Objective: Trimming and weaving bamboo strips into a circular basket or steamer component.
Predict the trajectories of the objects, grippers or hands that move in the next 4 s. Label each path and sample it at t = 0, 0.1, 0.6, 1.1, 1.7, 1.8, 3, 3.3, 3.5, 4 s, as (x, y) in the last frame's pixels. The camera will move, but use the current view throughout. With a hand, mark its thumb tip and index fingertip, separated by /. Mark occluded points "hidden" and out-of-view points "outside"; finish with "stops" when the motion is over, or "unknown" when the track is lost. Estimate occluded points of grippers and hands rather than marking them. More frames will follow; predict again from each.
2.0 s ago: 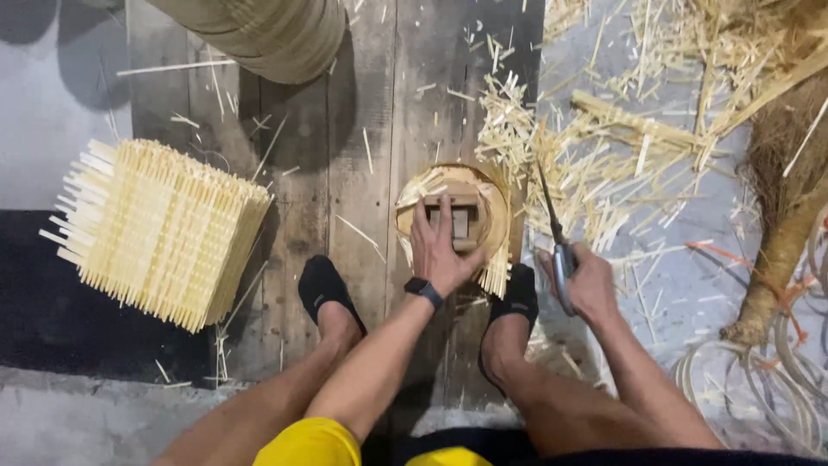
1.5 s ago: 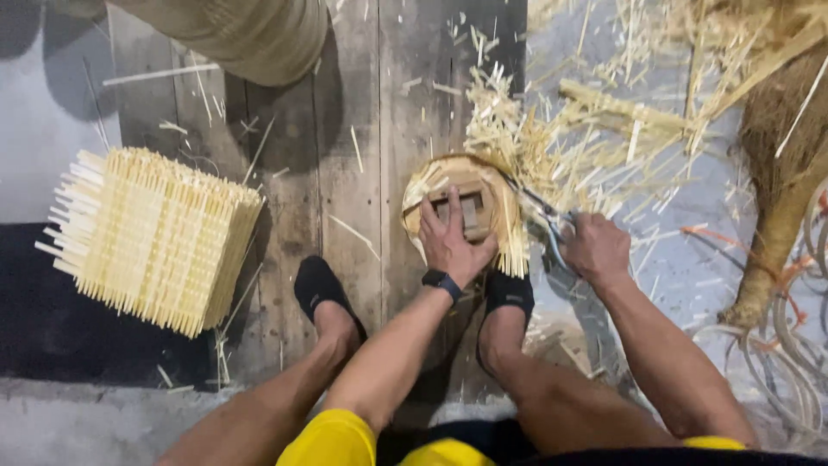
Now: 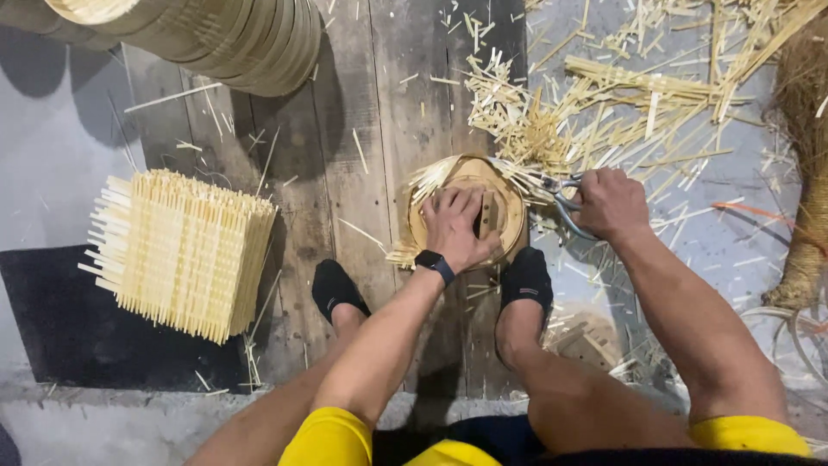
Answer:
large metal scissors: (551, 189) (544, 189) (522, 180) (527, 181) (540, 177) (541, 179) (587, 157) (627, 149) (628, 159) (628, 159)
left hand: (496, 237)/(480, 188) (497, 248)/(488, 197) (478, 255)/(490, 208) (496, 233)/(458, 179) (481, 233)/(457, 180) (499, 229)/(446, 171) (481, 246)/(496, 194) (448, 165)/(437, 158) (475, 170)/(471, 169) (422, 184)/(412, 176)
right hand: (573, 201)/(590, 187) (557, 203)/(585, 180) (537, 201)/(564, 178) (533, 200)/(570, 175) (563, 196)/(578, 182) (562, 197)/(580, 181) (581, 172)/(594, 157) (595, 195)/(623, 173) (525, 207)/(531, 197) (528, 229)/(537, 219)

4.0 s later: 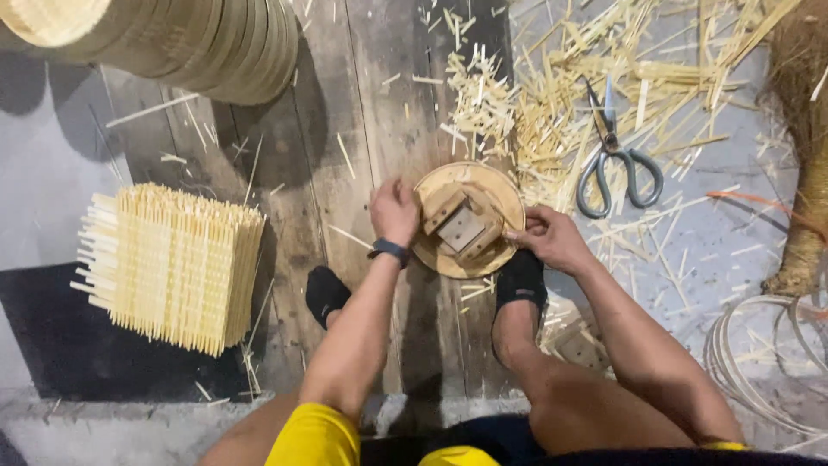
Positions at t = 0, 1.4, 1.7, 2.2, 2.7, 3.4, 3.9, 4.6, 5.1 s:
round wooden mold with block handle: (467, 221) (464, 232) (459, 238) (454, 240) (609, 211) (610, 216) (608, 213) (484, 192) (452, 193)
round woven bamboo tray: (467, 221) (465, 229) (462, 237) (460, 234) (447, 219) (107, 19) (104, 10) hidden hidden
left hand: (408, 186)/(398, 178) (427, 245)/(432, 234) (393, 225)/(421, 224) (397, 223)/(411, 233) (504, 247)/(495, 227) (116, 34)/(103, 2) (118, 39)/(106, 14) (433, 186)/(434, 180) (239, 268)/(196, 254)
right hand: (517, 227)/(526, 216) (463, 271)/(452, 186) (462, 282)/(437, 224) (456, 280)/(448, 218) (579, 218)/(655, 179) (583, 227)/(654, 192) (581, 227)/(654, 190) (551, 180)/(527, 169) (518, 209)/(511, 225)

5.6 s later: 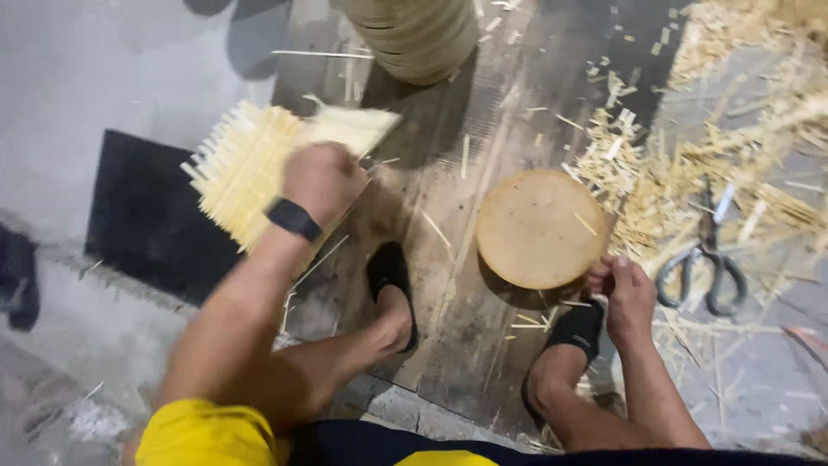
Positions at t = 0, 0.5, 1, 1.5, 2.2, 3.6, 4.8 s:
square woven bamboo mat: (334, 149) (555, 227) (542, 230) (538, 233) (535, 233) (545, 226) (539, 237)
thin bamboo hoop: hidden hidden hidden (827, 443) (809, 329) outside outside
thin bamboo hoop: hidden hidden hidden outside (817, 339) outside outside
orange plastic string: (807, 340) (807, 340) (807, 340) (807, 340) outside outside hidden
left hand: (354, 166)/(352, 168) (516, 246)/(512, 209) (488, 228)/(480, 219) (486, 228)/(476, 221) (486, 228)/(476, 222) (497, 218)/(483, 213) (491, 226)/(479, 218)
right hand: (621, 260)/(603, 263) (603, 255)/(610, 251) (729, 346)/(773, 353) (813, 446)/(825, 456) (794, 349)/(800, 343) outside outside

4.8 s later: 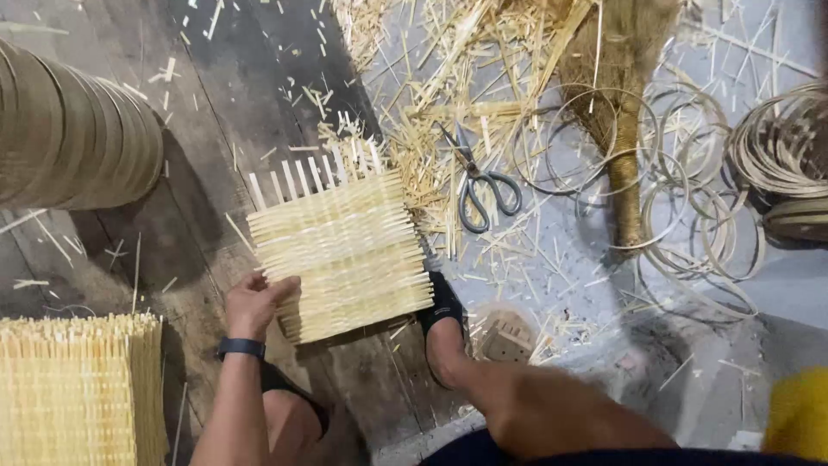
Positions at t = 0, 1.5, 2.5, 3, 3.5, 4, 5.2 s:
square woven bamboo mat: (340, 256) (317, 292) stops
thin bamboo hoop: hidden (422, 221) (320, 242) (314, 250) (344, 260) (340, 259) (348, 275)
left hand: (292, 279)/(279, 277) (366, 253)/(384, 233) (202, 279)/(232, 280) (237, 266)/(238, 281) (281, 279)/(274, 276) (279, 275)/(275, 280) (293, 282)/(281, 283)
right hand: (654, 25)/(655, 16) (406, 316)/(418, 269) (413, 193)/(390, 213) (392, 203)/(372, 215) (388, 235)/(392, 217) (390, 234)/(394, 227) (386, 251)/(388, 228)

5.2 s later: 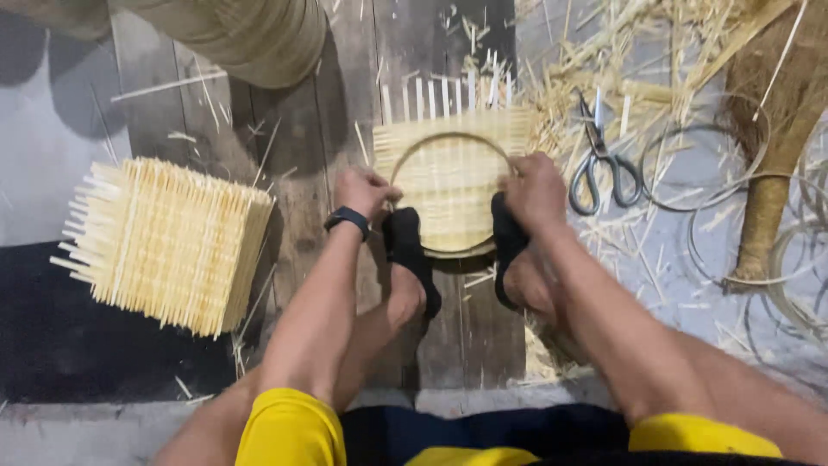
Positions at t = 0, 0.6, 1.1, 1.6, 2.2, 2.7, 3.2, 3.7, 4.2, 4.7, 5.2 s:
large metal scissors: (599, 151) (599, 151) (599, 151) (599, 151) (591, 143) (594, 190) (513, 189) (534, 168) (544, 171) (541, 156) (533, 156)
round wooden mold with block handle: hidden hidden hidden hidden (432, 171) (452, 167) (449, 173) (463, 175) (466, 179) (475, 176) (474, 187)
square woven bamboo mat: (452, 184) (471, 151) (452, 162) (462, 174) (450, 170) (474, 150) (462, 163) (479, 164) (486, 170) (494, 157) (495, 170)
thin bamboo hoop: (452, 194) (462, 174) (451, 185) (457, 187) hidden hidden hidden hidden hidden hidden hidden
left hand: (397, 185)/(385, 183) (439, 118)/(439, 116) (433, 121)/(438, 117) (430, 119)/(421, 125) (412, 237)/(417, 225) (469, 181)/(409, 127) (474, 194)/(425, 141) (484, 206)/(461, 139) (465, 208)/(486, 145) (485, 199)/(464, 136) (452, 201)/(494, 157)
right hand: (499, 181)/(508, 159) (428, 238)/(421, 198) (454, 134)/(455, 112) (511, 102)/(503, 99) (580, 197)/(600, 173) (576, 215)/(586, 208) (495, 200)/(500, 224) (536, 183)/(561, 173) (558, 186)/(571, 176) (550, 170)/(574, 161) (548, 171)/(565, 150)

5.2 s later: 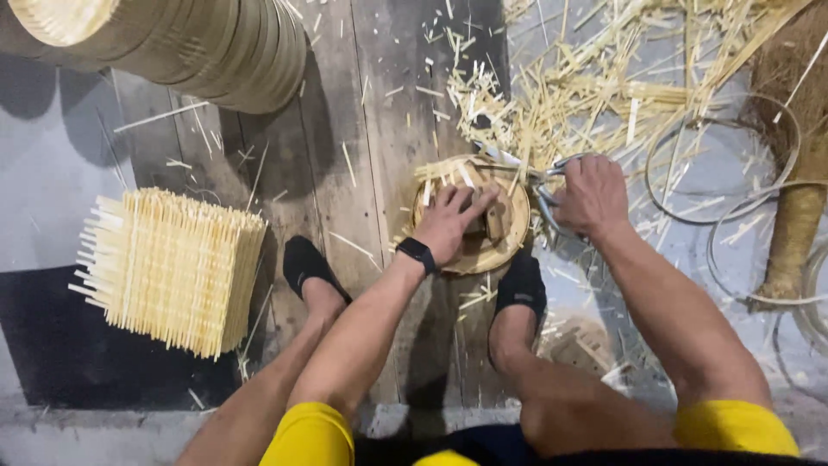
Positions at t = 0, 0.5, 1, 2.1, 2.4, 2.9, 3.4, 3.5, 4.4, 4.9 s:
large metal scissors: (537, 177) (526, 174) (528, 179) (544, 175) (545, 175) (534, 173) (603, 155) stops
left hand: (452, 229)/(491, 184) (491, 230)/(432, 177) (478, 244)/(440, 172) (486, 226)/(445, 173) (477, 236)/(462, 166) (491, 247)/(489, 188) (449, 168)/(432, 148) (450, 164)/(439, 158) (422, 224)/(414, 220) (449, 250)/(457, 247)
right hand: (557, 192)/(575, 168) (544, 200)/(572, 175) (545, 205)/(581, 183) (557, 187)/(579, 171) (563, 195)/(582, 181) (548, 192)/(574, 172) (579, 195)/(643, 175) (556, 209)/(583, 184) (526, 230)/(524, 232) (520, 243)/(519, 249)

